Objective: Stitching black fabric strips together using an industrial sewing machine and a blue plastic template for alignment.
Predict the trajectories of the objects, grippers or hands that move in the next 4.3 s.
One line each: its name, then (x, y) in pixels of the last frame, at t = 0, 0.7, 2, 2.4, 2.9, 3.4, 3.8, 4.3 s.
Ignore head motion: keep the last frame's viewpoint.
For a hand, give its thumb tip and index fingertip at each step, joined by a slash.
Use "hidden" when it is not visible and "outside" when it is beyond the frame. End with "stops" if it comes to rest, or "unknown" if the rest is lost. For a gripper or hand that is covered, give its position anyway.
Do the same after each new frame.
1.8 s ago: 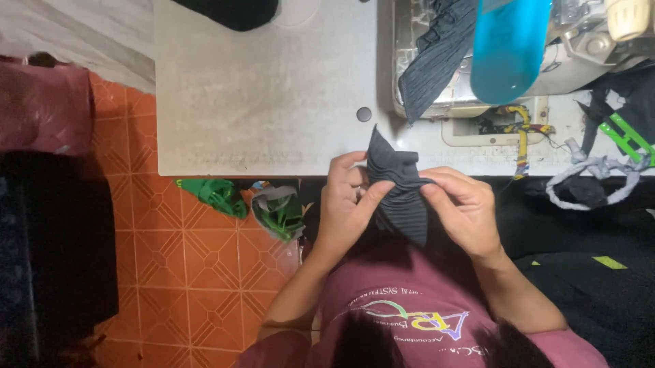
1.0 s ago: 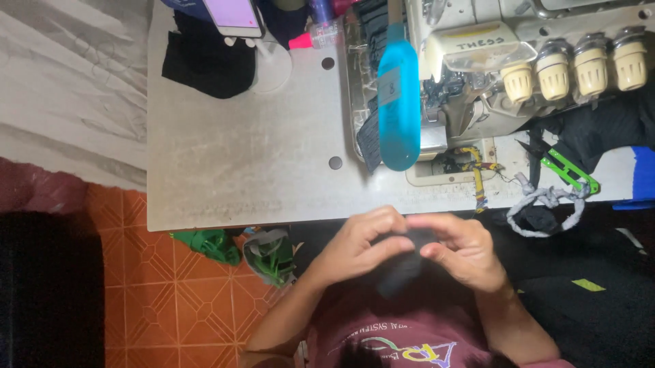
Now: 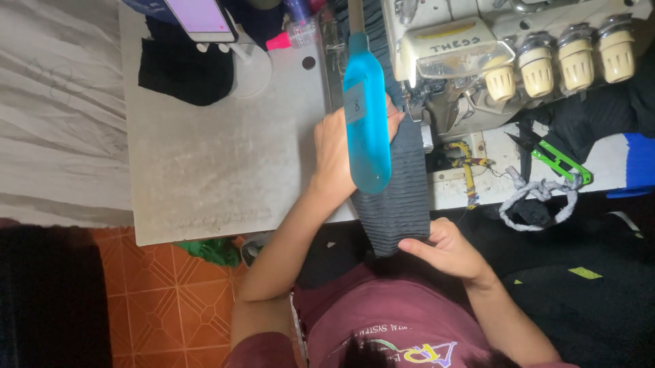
left hand: (402, 113)/(382, 129) (357, 134)/(362, 124) (295, 155)/(279, 137) stops
right hand: (400, 242)/(387, 237) (408, 234)/(394, 229) (403, 239)/(412, 213) (402, 242)/(411, 215) (403, 243)/(410, 217) (403, 240)/(414, 212) (404, 238)/(415, 209) (403, 233)/(414, 201)

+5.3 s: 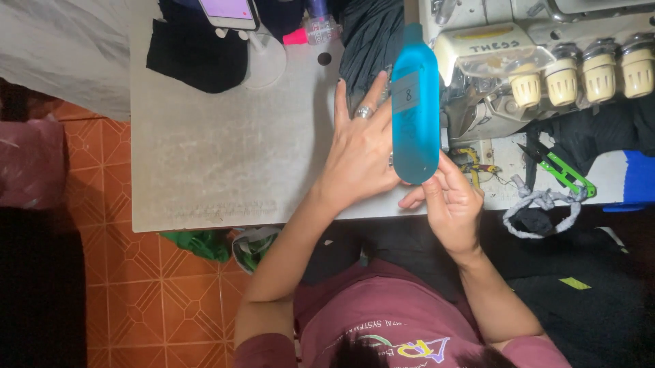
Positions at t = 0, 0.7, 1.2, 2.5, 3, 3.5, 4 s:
black ribbed fabric strip: (374, 72) (375, 50) (363, 53) (362, 49) (405, 221) (413, 203) (427, 223)
left hand: (426, 155)/(422, 107) (412, 99)/(409, 56) (393, 124)/(391, 88) (412, 137)/(416, 86) (400, 289)/(402, 245) (418, 153)/(417, 111) (419, 160)/(418, 115)
right hand: (427, 177)/(431, 147) (446, 185)/(454, 162) (442, 205)/(440, 183) (441, 171)/(442, 151) (426, 196)/(421, 168) (396, 231)/(396, 210) (408, 302)/(396, 296)

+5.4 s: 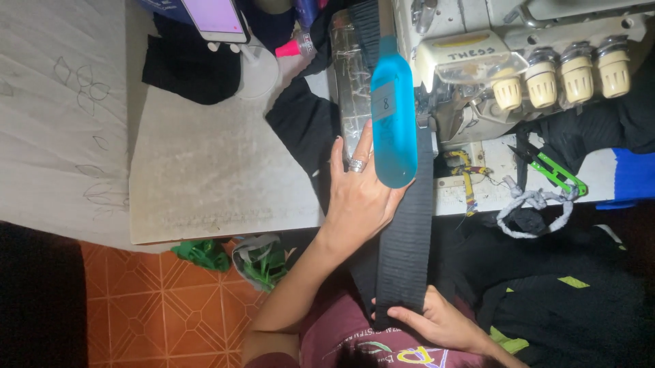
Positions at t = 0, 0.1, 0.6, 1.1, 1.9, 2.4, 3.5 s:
black ribbed fabric strip: (405, 235) (404, 235) (406, 230) (407, 230) (403, 222) (402, 222) (365, 106)
left hand: (411, 175)/(403, 158) (409, 175)/(404, 152) (408, 176)/(403, 151) (407, 177)/(401, 150) (405, 178)/(403, 147) (402, 178)/(400, 144) (378, 101)/(374, 65)
right hand: (387, 309)/(372, 307) (387, 309)/(372, 305) (388, 298)/(376, 305) (395, 285)/(399, 297) (409, 266)/(433, 231) (410, 255)/(426, 224) (418, 180)/(417, 149)

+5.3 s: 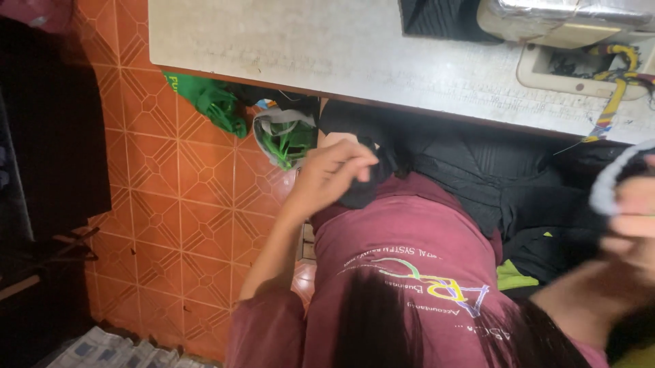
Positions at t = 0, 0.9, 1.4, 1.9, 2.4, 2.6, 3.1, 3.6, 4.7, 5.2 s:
black ribbed fabric strip: (370, 169) (446, 173) (436, 136) (442, 126) (496, 85) (525, 69) (550, 155) (553, 58) (565, 82) (591, 69)
green thread snips with braided cord: hidden (520, 173) (489, 177) (608, 148) outside outside stops
left hand: (364, 157)/(372, 160) (371, 192)/(395, 190) (411, 172)/(446, 117) (420, 158)/(459, 111) (462, 88)/(505, 67) (491, 82)/(530, 62) (417, 158)/(425, 163) (490, 63)/(572, 35) (478, 66)/(481, 95) (529, 35)/(538, 28)
right hand: (557, 219)/(595, 149) (473, 162)/(477, 153) (473, 177)/(497, 144) (511, 143)/(530, 131) outside (512, 122)/(551, 76) outside outside (529, 139)/(535, 108) (530, 138)/(539, 107)

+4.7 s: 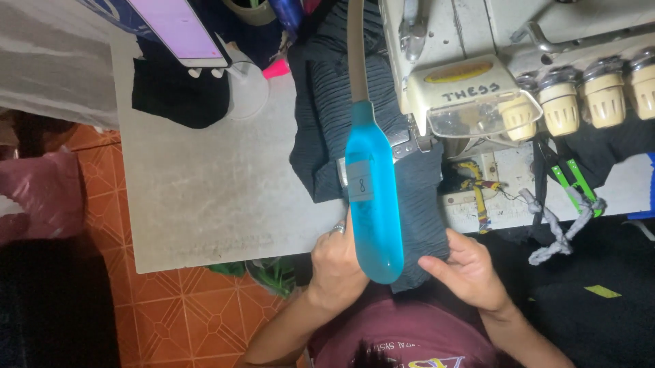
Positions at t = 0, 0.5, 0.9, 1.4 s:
black ribbed fabric strip: (327, 118) (327, 118) (327, 118) (331, 141)
black ribbed fabric strip: (420, 220) (426, 214) (427, 226) (423, 248)
left hand: (354, 232)/(364, 251) (365, 218)/(369, 211) (357, 155)/(355, 133) (319, 99)/(311, 102)

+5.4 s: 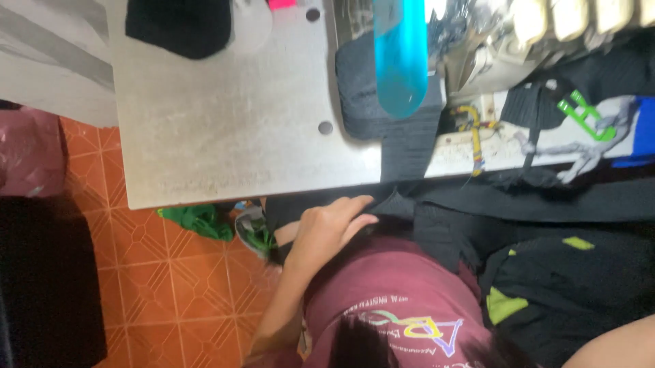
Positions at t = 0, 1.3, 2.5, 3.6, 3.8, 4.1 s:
black ribbed fabric strip: (407, 143) (408, 186) (410, 174) (340, 19) (338, 18) outside
left hand: (374, 224)/(372, 205) (323, 140)/(323, 139) (323, 148)/(324, 145) (403, 111)/(401, 89) (401, 90)/(398, 53) (377, 66)/(386, 24)

